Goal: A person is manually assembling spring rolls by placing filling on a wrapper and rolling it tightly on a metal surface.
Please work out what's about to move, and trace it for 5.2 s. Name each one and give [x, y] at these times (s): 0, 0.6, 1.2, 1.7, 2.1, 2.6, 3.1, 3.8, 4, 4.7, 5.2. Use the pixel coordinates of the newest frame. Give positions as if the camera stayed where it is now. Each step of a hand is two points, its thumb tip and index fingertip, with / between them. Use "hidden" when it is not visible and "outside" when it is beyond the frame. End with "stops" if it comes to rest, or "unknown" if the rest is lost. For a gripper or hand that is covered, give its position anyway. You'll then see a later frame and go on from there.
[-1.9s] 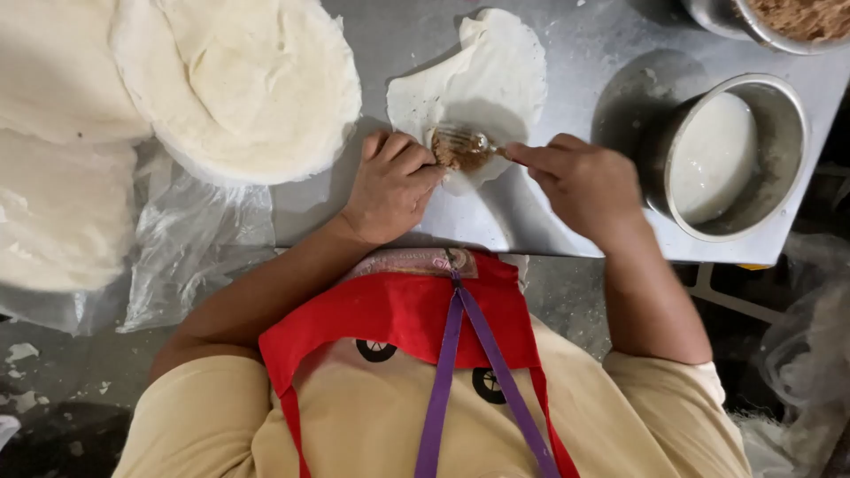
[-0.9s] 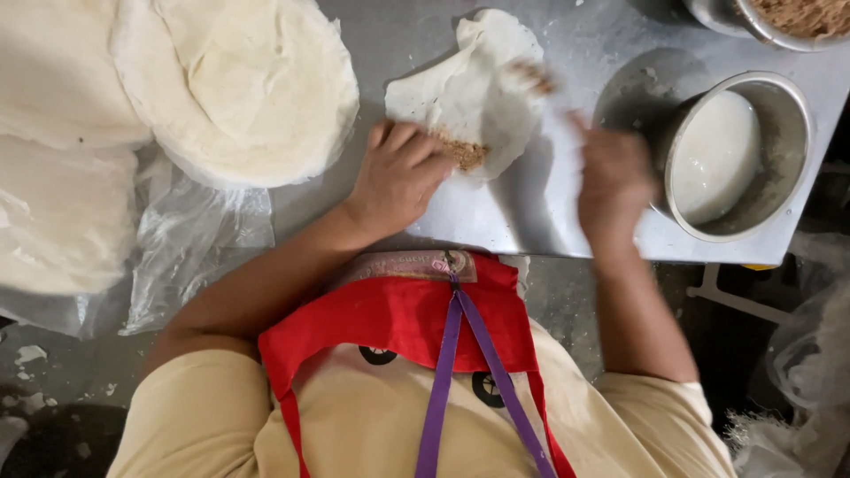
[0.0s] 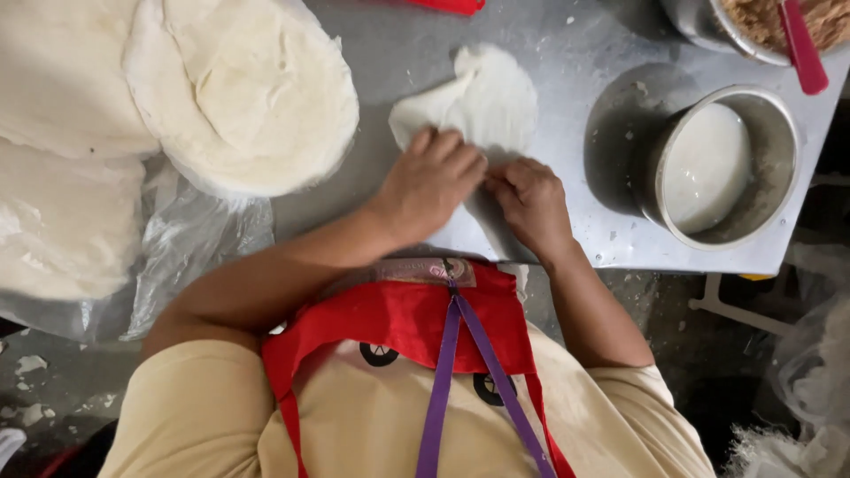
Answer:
spring roll wrapper: [471, 109] [479, 111] [485, 120] [478, 126] [472, 131] [476, 135] [490, 125] [500, 116] [495, 116] [494, 110] [498, 107]
left hand: [469, 175]/[480, 168] [469, 170]/[486, 165] [483, 172]/[503, 162] [438, 85]/[445, 71] [457, 64]/[458, 71] [482, 71]/[498, 59] [434, 176]/[450, 154] [478, 147]/[480, 144] [476, 118]/[475, 118] [482, 123]/[480, 119] [481, 76]/[482, 80]
right hand: [487, 181]/[488, 179] [494, 176]/[503, 159] [499, 192]/[518, 166] [629, 184]/[666, 155] [488, 99]/[484, 71] [499, 98]/[486, 58] [465, 205]/[475, 170] [486, 152]/[496, 146] [497, 128]/[505, 130] [485, 133]/[498, 123] [518, 83]/[516, 86]

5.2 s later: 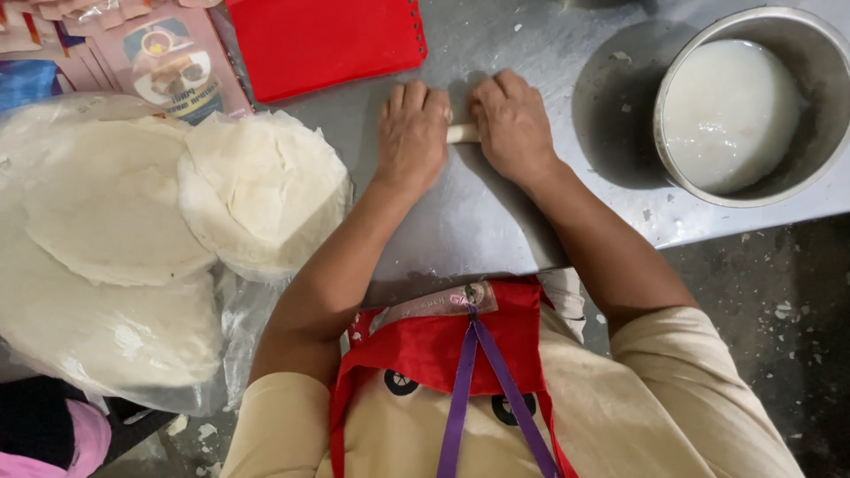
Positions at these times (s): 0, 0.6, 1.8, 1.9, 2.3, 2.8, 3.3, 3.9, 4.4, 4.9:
spring roll wrapper: [462, 133] [478, 105] [463, 99] [463, 98] [470, 102] [473, 106] [476, 106] [478, 105] [394, 98] [281, 86]
left hand: [440, 111]/[442, 114] [470, 127]/[466, 79] [464, 103]/[459, 89] [467, 104]/[460, 90] [460, 97]/[462, 90] [461, 106]/[463, 93] [457, 101]/[458, 94] [461, 102]/[466, 98] [367, 100]/[358, 85] [256, 161]/[211, 144]
right hand: [480, 102]/[479, 105] [500, 93]/[479, 86] [478, 117]/[475, 82] [479, 115]/[475, 82] [487, 110]/[478, 81] [477, 116]/[476, 82] [480, 114]/[475, 87] [478, 112]/[473, 87] [469, 123]/[478, 63] [464, 123]/[463, 83]

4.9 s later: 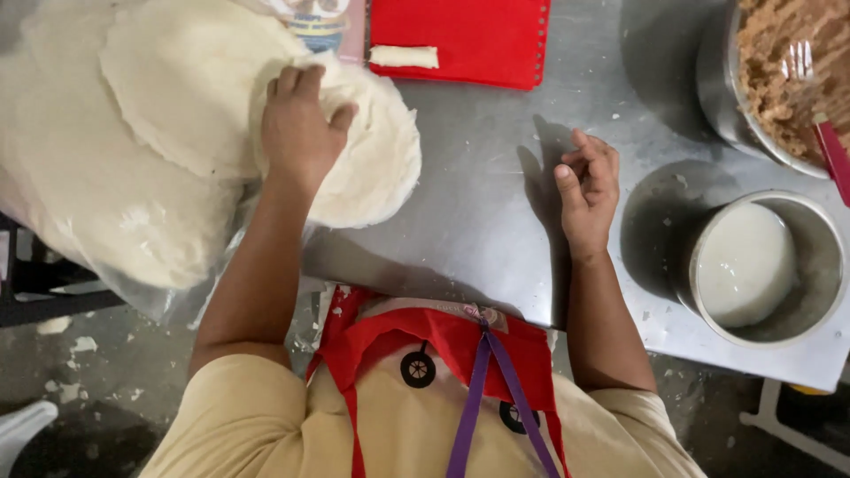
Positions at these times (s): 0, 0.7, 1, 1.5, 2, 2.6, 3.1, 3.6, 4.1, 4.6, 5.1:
fork with red handle: [823, 130] [823, 130] [823, 130] [823, 130] [823, 130] [825, 124] [766, 148] [697, 176] [563, 239] [535, 228] [531, 226]
spring roll wrapper: [335, 133] [463, 166] [488, 173] [571, 143] [510, 177] [522, 181] stops
left hand: [349, 106]/[320, 70] [411, 120]/[463, 125] [454, 150]/[468, 134] [522, 128]/[541, 120] [487, 227]/[492, 228] [477, 225]/[492, 228] [478, 222]/[493, 226] [476, 229]/[492, 231] [476, 230]/[479, 238] [476, 232]/[478, 238] [476, 233]/[473, 241]
right hand: [562, 167]/[576, 136] [473, 179]/[486, 145] [527, 178]/[521, 180] [603, 147]/[620, 151] [541, 237]/[545, 211] [834, 149]/outside outside [714, 201]/[714, 163] [600, 260]/[580, 241] [567, 245]/[551, 231] [552, 243]/[542, 235]

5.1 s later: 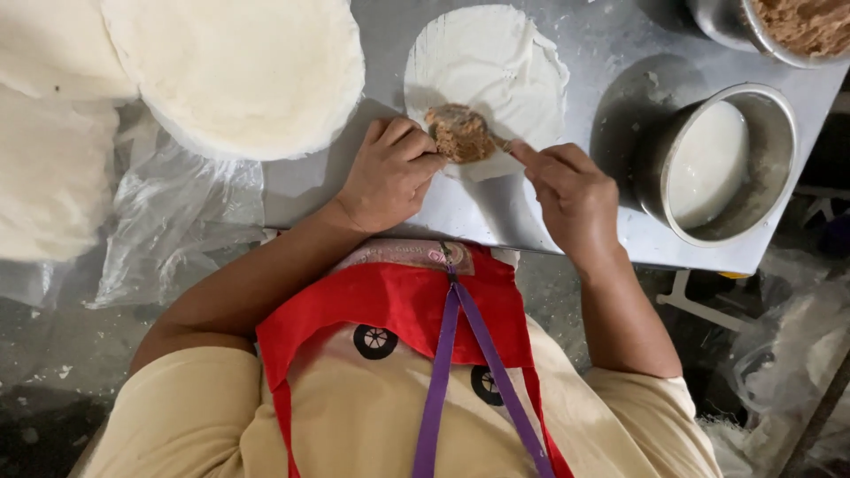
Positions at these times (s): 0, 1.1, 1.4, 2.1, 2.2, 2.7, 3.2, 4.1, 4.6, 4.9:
fork with red handle: [506, 145] [832, 26] [809, 45] stops
spring roll wrapper: [486, 90] [489, 86] [495, 83] [482, 96] [477, 101] [478, 102] [466, 102] [461, 106] [478, 108] [474, 107]
left hand: [439, 158]/[436, 168] [467, 165]/[458, 143] [466, 110]/[464, 111] [433, 129]/[442, 134] [428, 131]/[431, 135] [475, 150]/[487, 146] [390, 138]/[391, 126] [391, 134]/[395, 139] [441, 152]/[464, 141] [441, 160]/[462, 142]
right hand: [527, 164]/[516, 156] [829, 71]/[849, 21] [608, 102]/[606, 103] [497, 160]/[491, 157] [494, 162]/[495, 153] [491, 179]/[504, 168] [475, 166]/[501, 123] [637, 179]/[690, 147] [562, 137]/[546, 117] [542, 80]/[512, 56]

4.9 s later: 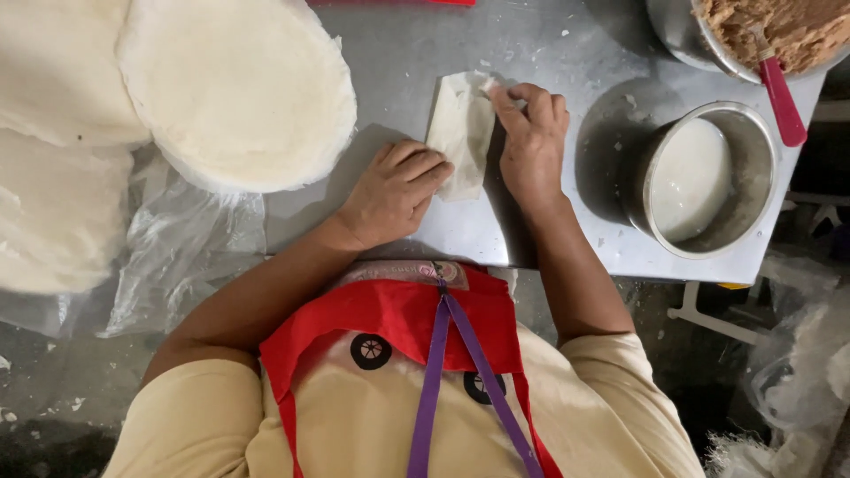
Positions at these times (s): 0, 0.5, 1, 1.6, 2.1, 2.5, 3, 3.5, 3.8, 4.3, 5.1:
spring roll wrapper: [462, 135] [464, 132] [463, 134] [466, 130] [472, 116] [469, 115] [471, 113] [465, 106] [463, 87] [484, 77] [447, 69]
left hand: [432, 185]/[450, 168] [436, 174]/[451, 156] [434, 181]/[453, 158] [439, 167]/[452, 151] [462, 154]/[468, 147] [460, 111]/[456, 109] [455, 126]/[454, 119] [436, 80]/[446, 84] [413, 48]/[442, 36] [475, 72]/[482, 44] [436, 75]/[442, 58]
right hand: [522, 109]/[492, 89] [536, 130]/[549, 91] [516, 110]/[497, 92] [462, 207]/[475, 170] [467, 160]/[479, 145] [476, 115]/[485, 111] [462, 126]/[476, 118] [490, 89]/[487, 89] [497, 50]/[498, 58] [515, 79]/[492, 58] [487, 103]/[498, 84]

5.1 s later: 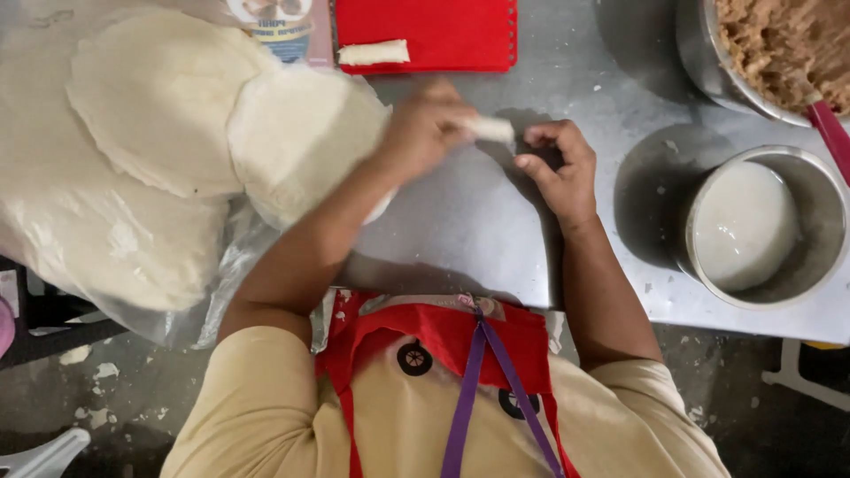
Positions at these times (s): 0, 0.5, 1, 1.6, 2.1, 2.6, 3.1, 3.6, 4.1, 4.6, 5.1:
spring roll wrapper: [483, 127] [384, 33] [373, 35] stops
stack of round wrappers: [305, 143] [305, 143] [301, 149] [454, 174] [460, 150] [469, 153] [490, 196] [519, 195] [521, 198] [524, 197] [505, 195]
left hand: [474, 133]/[479, 118] [372, 42]/[379, 25] [381, 196]/[373, 170] [424, 164]/[420, 157] [450, 183]/[440, 140] [452, 200]/[449, 156] [459, 157]/[458, 138] [488, 199]/[494, 182] [478, 181]/[482, 157] [478, 181]/[483, 160] [454, 160]/[464, 139]
right hand: [518, 156]/[529, 138] [524, 141]/[535, 109] [522, 138]/[523, 124] [541, 142]/[555, 134] [472, 206]/[482, 186] [455, 219]/[466, 194] [493, 265]/[499, 239] [508, 196]/[486, 198] [479, 210]/[470, 213] [486, 207]/[487, 206] [506, 205]/[519, 194]

